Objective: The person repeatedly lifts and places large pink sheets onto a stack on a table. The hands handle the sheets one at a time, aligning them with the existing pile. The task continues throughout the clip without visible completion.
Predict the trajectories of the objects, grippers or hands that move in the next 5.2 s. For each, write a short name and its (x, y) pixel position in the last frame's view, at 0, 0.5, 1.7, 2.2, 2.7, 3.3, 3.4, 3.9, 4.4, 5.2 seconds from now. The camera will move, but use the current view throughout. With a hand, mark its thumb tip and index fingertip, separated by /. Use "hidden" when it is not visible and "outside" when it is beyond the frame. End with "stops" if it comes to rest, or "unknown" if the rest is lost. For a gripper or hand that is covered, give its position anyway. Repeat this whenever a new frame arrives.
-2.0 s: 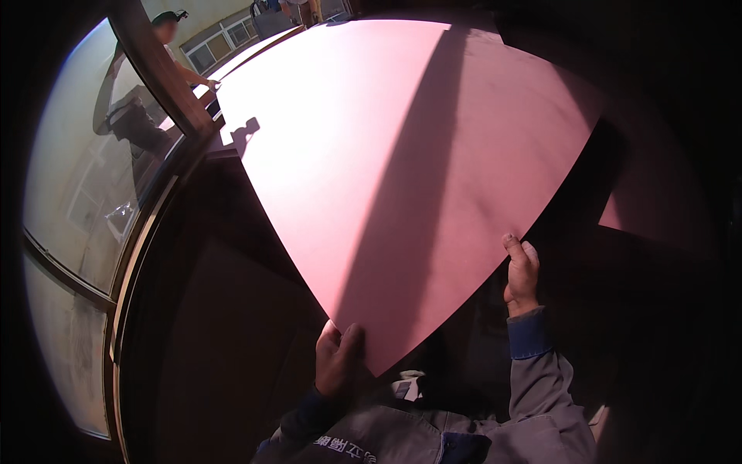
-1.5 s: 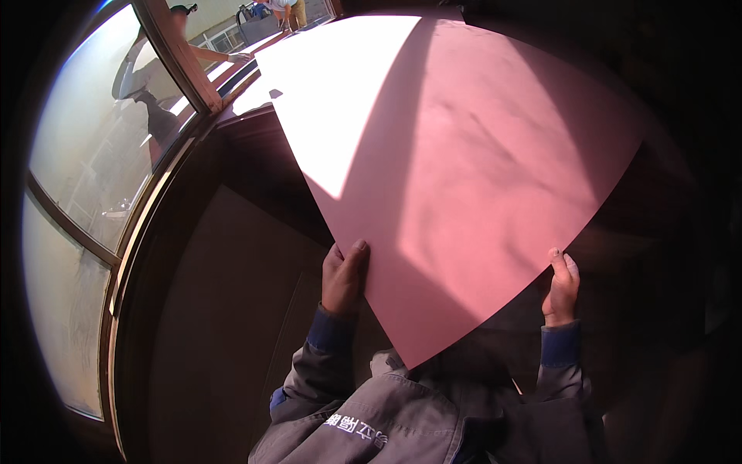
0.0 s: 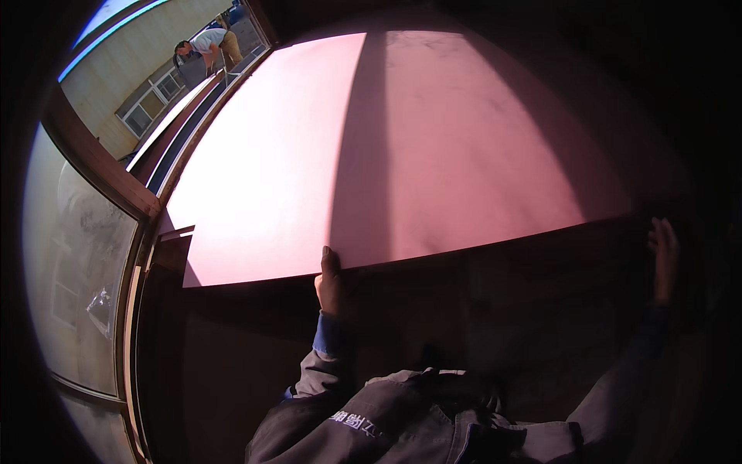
large pink sheet: (400, 133) (412, 87) (309, 135) (201, 185) stops
large pink sheet: hidden (206, 84) (206, 84) (232, 100) (251, 106) (271, 117) (293, 127) (445, 222) (439, 240) (417, 179)
left hand: (325, 249)/(350, 252) (306, 209)/(316, 218) (244, 227)/(234, 229) (187, 217)/(181, 230) (183, 214)/(181, 231) (198, 270)/(206, 274) (232, 308)/(242, 317) (396, 399)/(417, 377) (378, 394)/(378, 372) (323, 207)/(330, 222)
right hand: (658, 226)/(658, 218) (612, 144)/(607, 145) (500, 142)/(507, 134) (502, 144)/(509, 132) (511, 148)/(519, 141) (508, 139)/(503, 136) (440, 231)/(427, 231) (580, 355)/(575, 363) (644, 429)/(641, 418) (561, 448)/(556, 425)

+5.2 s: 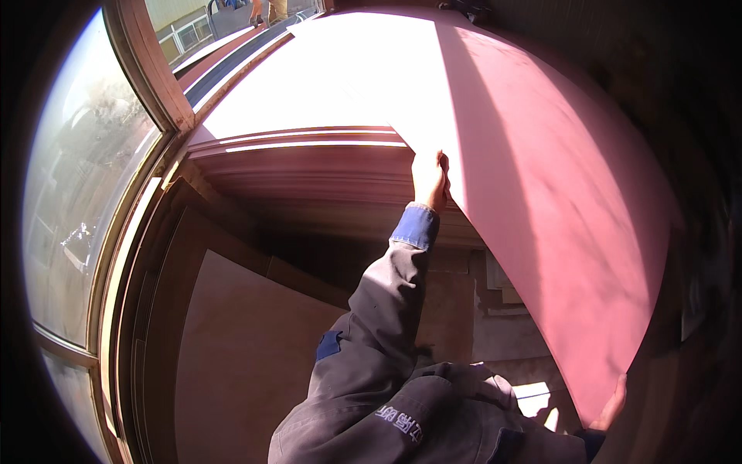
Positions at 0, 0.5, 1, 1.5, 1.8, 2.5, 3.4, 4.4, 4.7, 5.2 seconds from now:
large pink sheet: (510, 151) (472, 174) (464, 148) (468, 124) (506, 126) (461, 97) (392, 99) (387, 124) stops
large pink sheet: hidden hidden (245, 43) (245, 43) (245, 43) (245, 43) (245, 43) (298, 53) (292, 60) (349, 81)
left hand: (434, 151)/(440, 165) (405, 248)/(405, 249) (316, 192)/(326, 181) (374, 197)/(387, 200) (371, 176)/(373, 186) (321, 157)/(306, 179) (335, 143)/(316, 146) (206, 143)/(199, 168) (210, 145)/(205, 166) (266, 228)/(267, 253)
right hand: (621, 376)/(611, 360) (505, 375)/(489, 367) (483, 320)/(469, 316) (634, 228)/(630, 229) (643, 166)/(647, 168) (608, 174)/(609, 181) (545, 159)/(553, 166) (542, 224)/(541, 236) (520, 229)/(515, 235) (472, 183)/(444, 188)

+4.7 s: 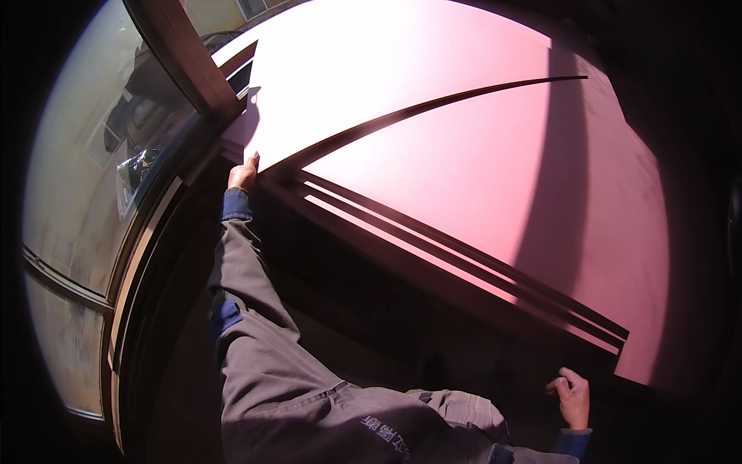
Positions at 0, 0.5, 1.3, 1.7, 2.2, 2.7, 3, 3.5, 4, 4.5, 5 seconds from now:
large pink sheet: (371, 58) (416, 122) (408, 404) (411, 300) (365, 444) (338, 463) (357, 389) (349, 440) (465, 419) (479, 424) (454, 401)
left hand: (256, 153)/(252, 171) (283, 321)/(281, 343) outside (163, 421)/(172, 423) outside outside (198, 414)/(204, 409) (203, 441)/(207, 432) (223, 393)/(238, 392) (225, 331)/(236, 325) (242, 284)/(250, 275)
right hand: (560, 378)/(554, 376) (529, 354)/(500, 332) outside outside outside outside outside outside outside outside outside

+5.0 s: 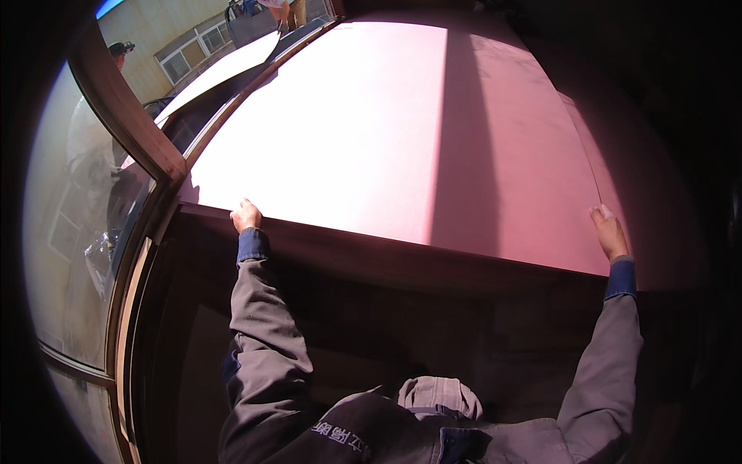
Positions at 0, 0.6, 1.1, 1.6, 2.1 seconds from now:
large pink sheet: (400, 128) (379, 147) (400, 154) (410, 164) (410, 164)
large pink sheet: (220, 72) (220, 72) (220, 72) (300, 82) (327, 90)
left hand: (242, 195)/(243, 209) (230, 200)/(225, 215) (228, 263)/(238, 270) (207, 197)/(207, 217) (230, 194)/(217, 210)
right hand: (595, 208)/(602, 205) (572, 199)/(589, 196) (554, 202)/(564, 192) (572, 220)/(576, 216) (573, 225)/(578, 221)

